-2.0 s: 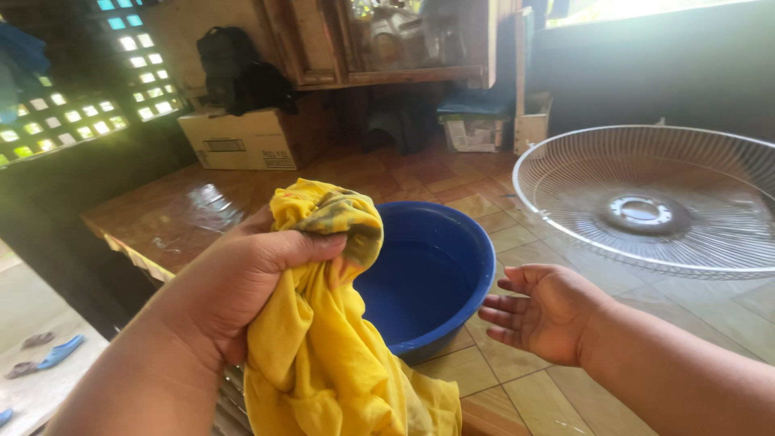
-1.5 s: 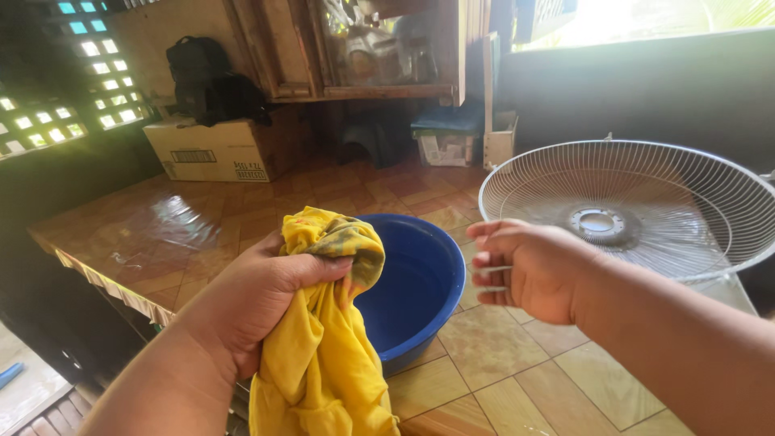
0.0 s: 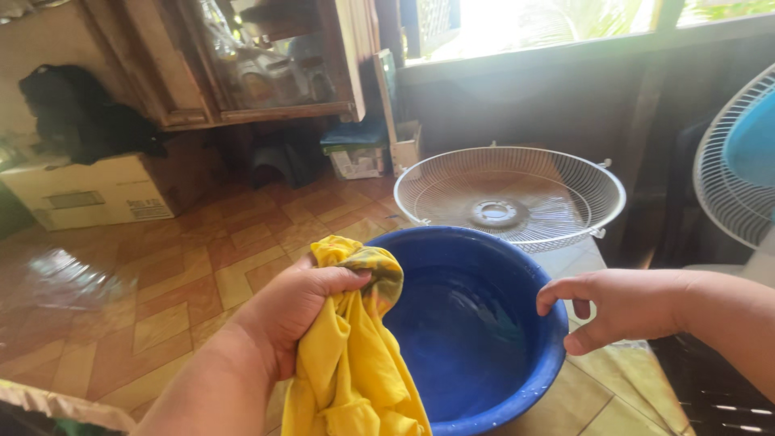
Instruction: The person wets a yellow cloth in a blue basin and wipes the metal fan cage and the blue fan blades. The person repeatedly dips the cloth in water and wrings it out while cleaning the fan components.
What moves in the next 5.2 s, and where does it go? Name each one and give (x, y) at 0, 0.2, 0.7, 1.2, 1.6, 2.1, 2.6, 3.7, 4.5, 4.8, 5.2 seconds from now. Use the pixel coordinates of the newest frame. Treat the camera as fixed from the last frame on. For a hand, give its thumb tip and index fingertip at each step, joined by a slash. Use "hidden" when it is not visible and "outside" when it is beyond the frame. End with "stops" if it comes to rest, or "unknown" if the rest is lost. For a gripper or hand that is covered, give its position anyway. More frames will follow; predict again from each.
yellow cloth: (351, 345) (392, 346) (460, 377) (481, 367) (484, 364) (499, 371) (492, 356) (499, 351) (490, 340) (497, 358) (520, 354)
blue plastic basin: (458, 327) (487, 332) (517, 334) (505, 312) stops
left hand: (364, 275)/(369, 263) (411, 279)/(412, 262) (487, 325)/(463, 282) (506, 383)/(485, 304) (489, 302)/(522, 324) (514, 311)/(541, 331) (475, 347)/(459, 320) (476, 333)/(465, 310) (490, 288)/(522, 302) (497, 297)/(522, 309) (491, 358)/(483, 333)
right hand: (565, 357)/(545, 317) (600, 368)/(572, 322) (652, 353)/(627, 320) (504, 378)/(492, 331) (487, 313)/(475, 325) (486, 306)/(490, 305) (494, 350)/(501, 321) (510, 311)/(512, 293) (476, 277)/(476, 291) (479, 282)/(492, 302) (516, 313)/(517, 299)

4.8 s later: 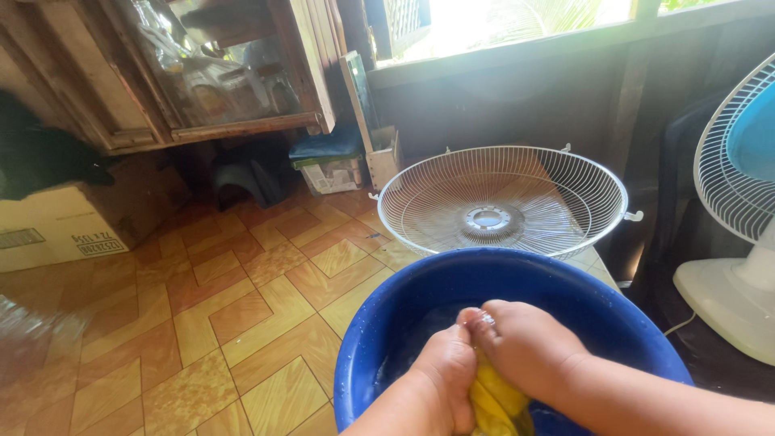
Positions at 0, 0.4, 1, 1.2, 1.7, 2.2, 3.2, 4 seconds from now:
yellow cloth: (494, 397) (518, 386) (496, 388) (486, 392) (480, 403) (506, 407) (519, 390) (543, 420)
left hand: (487, 324)/(515, 336) (487, 394)/(475, 364) (475, 332)/(478, 318) (467, 316)/(498, 319) (489, 340)/(518, 353) (525, 337)/(551, 348) (523, 314)/(535, 292) (550, 365)/(560, 355)
right hand: (467, 313)/(482, 333) (509, 338)/(507, 321) (464, 308)/(445, 343) (468, 315)/(452, 339) (460, 308)/(451, 343) (459, 311)/(450, 327) (495, 295)/(474, 284) (468, 269)/(477, 302)

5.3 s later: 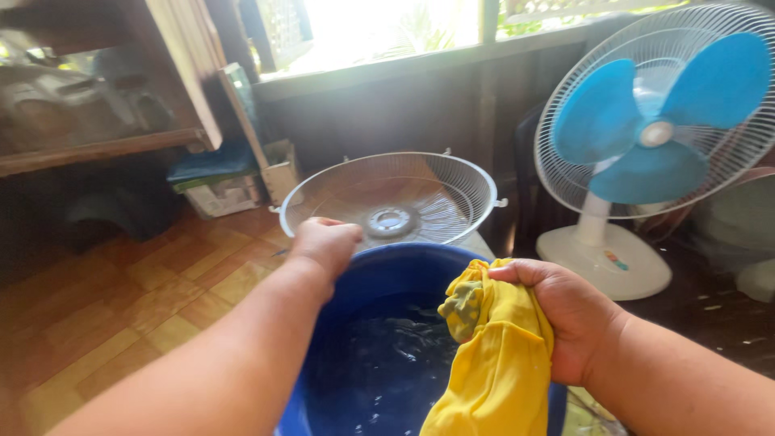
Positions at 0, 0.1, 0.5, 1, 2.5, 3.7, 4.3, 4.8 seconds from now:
yellow cloth: (494, 357) (505, 355) (531, 359) (538, 360) (478, 317) (609, 261) (583, 293) (531, 312)
white wire fan cage cover: (389, 206) (389, 206) (379, 208) (339, 200) (283, 184) (386, 290) (380, 290) (380, 290)
left hand: (358, 234)/(349, 231) (333, 231)/(319, 228) (325, 256)/(327, 266) (286, 238)/(284, 234) (178, 244)/(187, 256) (247, 347)/(258, 346) (393, 273)/(367, 230) (507, 169)/(469, 171)
right hand: (493, 272)/(462, 287) (504, 269)/(471, 284) (523, 278)/(487, 298) (504, 289)/(500, 283) (478, 245)/(492, 221) (654, 116)/(599, 126) (579, 159)/(534, 175) (498, 138)/(461, 169)

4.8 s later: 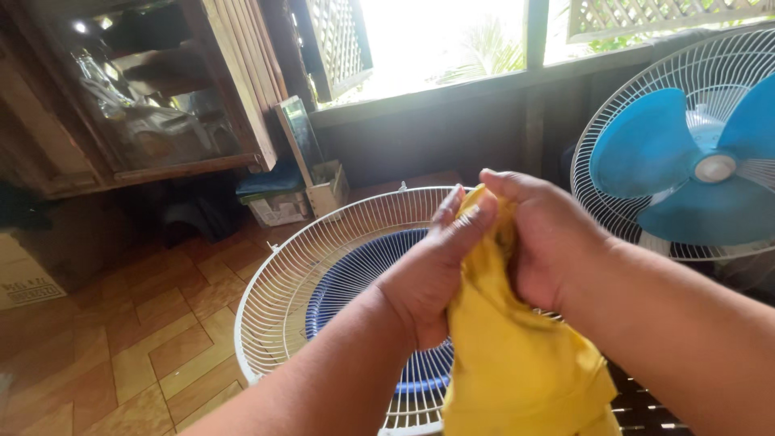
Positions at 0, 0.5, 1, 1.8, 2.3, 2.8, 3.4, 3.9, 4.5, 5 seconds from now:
yellow cloth: (515, 339) (449, 329) (360, 288) (330, 337) (339, 363) (340, 370) (220, 322) (264, 358) (235, 374) (253, 375)
white wire fan cage cover: (387, 303) (387, 303) (387, 303) (387, 303) (387, 303) (369, 290) (293, 268) (259, 261) (263, 248) (296, 251)
left hand: (480, 201)/(467, 199) (405, 219)/(435, 233) (290, 146)/(328, 160) (360, 233)/(355, 241) (237, 298)/(188, 277) (245, 325)/(280, 320) (190, 255)/(231, 238) (165, 277)/(185, 251) (171, 263)/(185, 241) (199, 241)/(222, 224)
right hand: (484, 171)/(453, 197) (446, 212)/(433, 240) (445, 269)/(444, 277) (421, 261)/(419, 282) (379, 271)/(380, 268) (353, 339)/(364, 304) (253, 247)/(259, 224) (311, 294)/(285, 274) (267, 297)/(238, 277) (283, 312)/(248, 277)

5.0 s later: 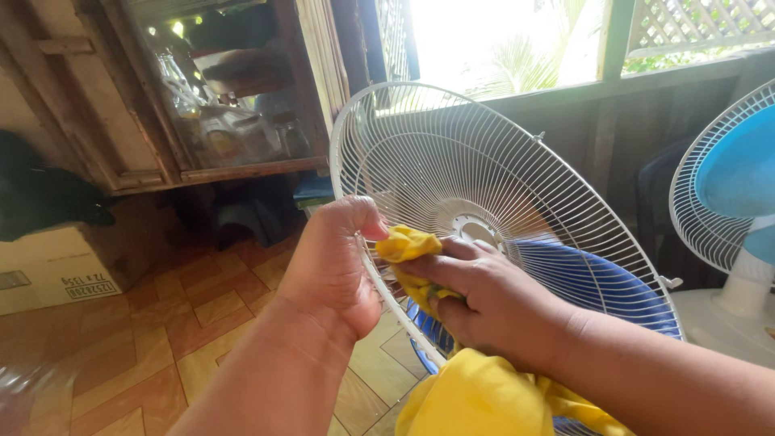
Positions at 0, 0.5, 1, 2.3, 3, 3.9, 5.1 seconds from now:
yellow cloth: (472, 369) (497, 361) (472, 354) (479, 348) (444, 329) (492, 343) (478, 349)
left hand: (379, 222)/(386, 208) (368, 217)/(380, 208) (355, 221)/(390, 215) (358, 209)/(387, 203) (367, 209)/(382, 196) (357, 208)/(369, 199) (354, 201)/(376, 190)
right hand: (443, 305)/(406, 266) (462, 291)/(436, 250) (447, 310)/(410, 261) (466, 306)/(425, 268) (436, 301)/(391, 248) (481, 292)/(433, 245) (468, 302)/(417, 251)

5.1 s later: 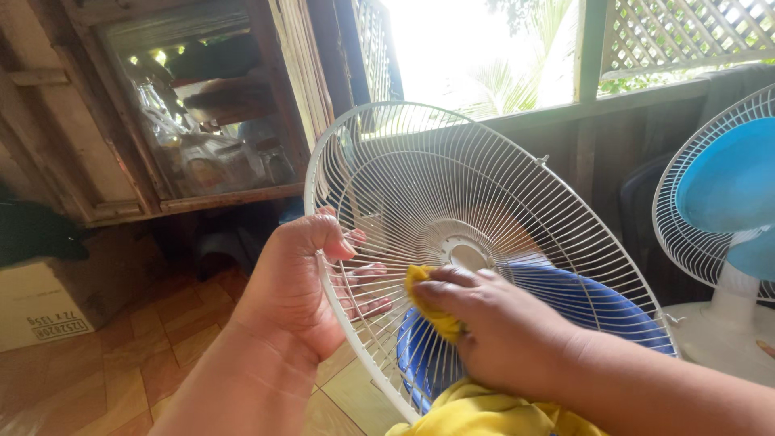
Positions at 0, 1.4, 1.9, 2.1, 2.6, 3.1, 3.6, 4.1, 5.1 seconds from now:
yellow cloth: (472, 388) (476, 401) (464, 402) (473, 400) (489, 410) (535, 410) (535, 410) (460, 345) (478, 360)
white wire fan cage cover: (478, 252) (475, 271) (470, 281) (467, 291) (476, 318) (511, 330) (495, 318) (522, 332) (516, 321)
left hand: (338, 238)/(362, 223) (329, 259)/(331, 236) (329, 270)/(333, 249) (322, 285)/(350, 276) (317, 339)/(339, 320) (354, 340)/(296, 307) (470, 430)/(451, 395) (385, 212)/(410, 203) (663, 421)/(654, 379)
right hand: (461, 336)/(406, 284) (461, 350)/(407, 326) (453, 382)/(407, 348) (462, 379)/(424, 335) (456, 376)/(419, 348) (581, 343)/(544, 319) (596, 346)/(585, 334) (646, 361)/(632, 355) (687, 383)/(658, 375)

